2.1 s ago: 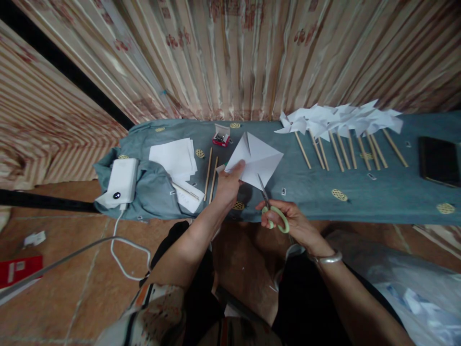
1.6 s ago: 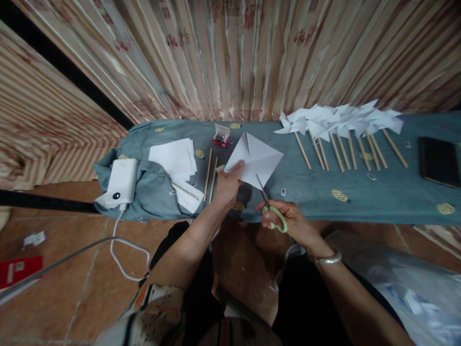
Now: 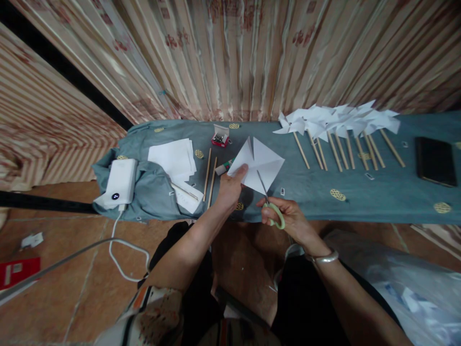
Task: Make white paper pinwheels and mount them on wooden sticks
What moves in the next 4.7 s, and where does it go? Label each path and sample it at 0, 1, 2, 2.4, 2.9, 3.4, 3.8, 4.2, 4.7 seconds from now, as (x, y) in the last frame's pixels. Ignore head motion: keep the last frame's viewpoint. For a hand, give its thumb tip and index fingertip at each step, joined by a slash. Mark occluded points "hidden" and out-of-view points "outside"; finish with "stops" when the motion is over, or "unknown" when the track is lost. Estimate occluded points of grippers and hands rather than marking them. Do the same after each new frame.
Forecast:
white paper square with diagonal slits: (256, 165) (246, 159) (273, 187) (274, 187) (288, 181) (270, 167) (266, 160) (254, 153) (254, 154)
green-handled scissors: (268, 203) (271, 209) (316, 179) (318, 179) (336, 174) (314, 174) (295, 178) (280, 189) (266, 205)
left hand: (249, 164)/(247, 166) (240, 158)/(238, 159) (271, 190)/(264, 188) (268, 189)/(263, 189) (261, 182)/(257, 183) (293, 198)/(285, 188) (266, 168)/(262, 167) (261, 166)/(255, 157) (257, 166)/(256, 162)
right hand: (260, 209)/(259, 209) (267, 216)/(263, 216) (293, 185)/(299, 178) (296, 184)/(302, 178) (310, 180)/(317, 173) (293, 175)/(298, 171) (276, 182)/(278, 177) (272, 190)/(265, 191) (259, 211)/(252, 208)

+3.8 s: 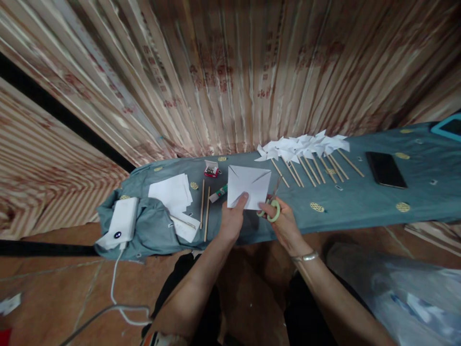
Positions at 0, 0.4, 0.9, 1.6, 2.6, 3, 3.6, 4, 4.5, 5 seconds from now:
white paper square with diagonal slits: (249, 186) (238, 183) (237, 184) (238, 185) (235, 185) (238, 185) (240, 187) stops
green-handled scissors: (274, 199) (264, 209) (254, 225) (254, 225) (253, 225) (253, 224) stops
left hand: (250, 194)/(247, 192) (244, 192)/(240, 186) (242, 193)/(241, 189) (243, 194)/(241, 190) (241, 194)/(239, 191) (243, 197)/(240, 193) stops
right hand: (258, 204)/(262, 199) (256, 211)/(253, 212) (248, 231)/(243, 229) (247, 231)/(245, 230) (244, 234)/(244, 231) (244, 234)/(246, 230) stops

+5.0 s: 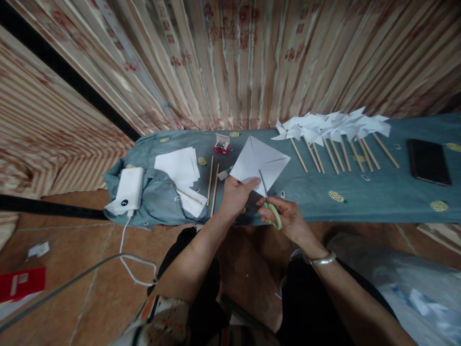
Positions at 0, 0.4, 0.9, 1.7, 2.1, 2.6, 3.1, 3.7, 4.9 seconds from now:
white paper square with diagonal slits: (259, 164) (259, 165) (240, 161) (257, 185) (255, 189) stops
green-handled scissors: (268, 203) (268, 202) (272, 209) (299, 183) (297, 179) (292, 177) (291, 176) (285, 173) (285, 173)
green and white glue stick: (224, 175) (224, 175) (224, 175) (224, 175) (224, 175) (230, 167) (238, 169) (270, 174) (244, 173)
white glue stick cap: hidden hidden hidden hidden hidden hidden hidden (259, 179) (241, 176)
left hand: (261, 180)/(257, 173) (261, 180)/(257, 172) (244, 172)/(240, 163) (256, 194)/(254, 187) (236, 189)/(237, 181) (225, 182)/(226, 169) (232, 178)/(234, 173) (263, 185)/(262, 175) (251, 178)/(249, 182)
right hand: (257, 211)/(258, 208) (257, 212)/(258, 209) (265, 216)/(267, 208) (301, 187)/(310, 179) (301, 187)/(304, 181) (295, 181)/(297, 176) (287, 177)/(284, 172) (280, 178)/(279, 178) (257, 187)/(259, 174)

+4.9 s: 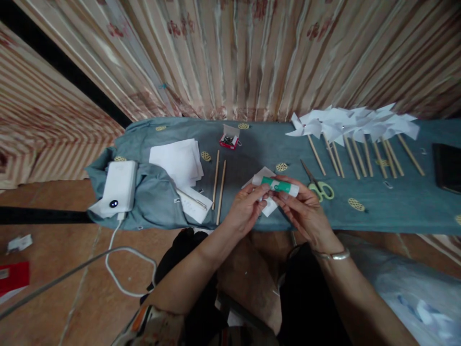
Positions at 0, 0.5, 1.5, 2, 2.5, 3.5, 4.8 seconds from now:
green and white glue stick: (276, 185) (274, 188) (280, 189) (282, 189) (286, 186) (302, 183) (275, 176)
white glue stick cap: (257, 181) hidden hidden (257, 193) (256, 190) hidden hidden
left hand: (272, 185)/(267, 188) (271, 181)/(269, 177) (280, 187)/(278, 179) (282, 193)/(280, 181) (279, 189)/(274, 178) (259, 198)/(270, 194) (259, 204)/(269, 200)
right hand: (277, 195)/(279, 179) (280, 200)/(280, 188) (290, 197)/(286, 190) (292, 190)/(288, 193) (297, 194)/(295, 184) (302, 180)/(299, 184) (265, 184)/(272, 180)

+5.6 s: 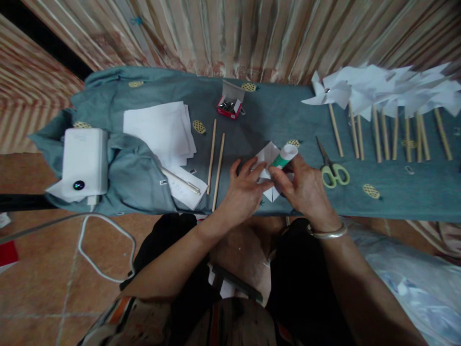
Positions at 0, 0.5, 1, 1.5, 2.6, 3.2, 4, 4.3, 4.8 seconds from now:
green and white glue stick: (283, 159) (287, 162) (299, 158) (285, 160) (288, 164) (284, 162) stops
right hand: (270, 169)/(276, 164) (275, 172)/(279, 169) (284, 166)/(286, 165) (272, 169)/(278, 163) (274, 174)/(280, 169) (271, 172)/(276, 165) stops

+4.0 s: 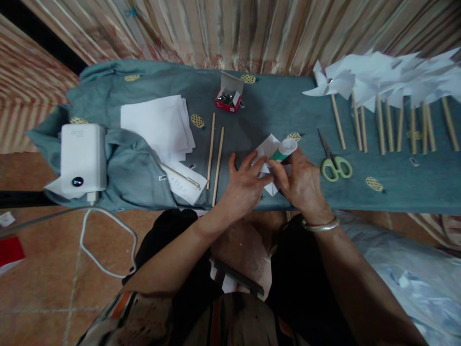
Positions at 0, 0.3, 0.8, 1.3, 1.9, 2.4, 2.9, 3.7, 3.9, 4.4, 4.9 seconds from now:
green and white glue stick: (282, 153) (286, 151) (284, 152) (321, 146) (344, 155) (360, 174) (385, 182) (364, 186) (356, 188) (313, 182) (247, 134)
white glue stick cap: hidden hidden hidden hidden (260, 174) (279, 176) (304, 171) (307, 179) (304, 182) (272, 179) (229, 143)
left hand: (263, 183)/(273, 180) (263, 184)/(274, 180) (262, 183)/(275, 179) (260, 185)/(274, 180) (266, 177)/(274, 144) (289, 185)/(287, 173) (308, 178)/(302, 165) (308, 191)/(305, 170) (303, 193)/(307, 172) (280, 184)/(280, 169) (235, 144)/(234, 140)
right hand: (270, 163)/(274, 156) (272, 162)/(277, 156) (272, 164)/(276, 158) (298, 155)/(301, 152) (329, 154)/(323, 158) (348, 169)/(342, 167) (360, 178)/(361, 174) (344, 180)/(341, 173) (336, 182)/(330, 180) (312, 179)/(298, 184) (308, 186)/(301, 186)

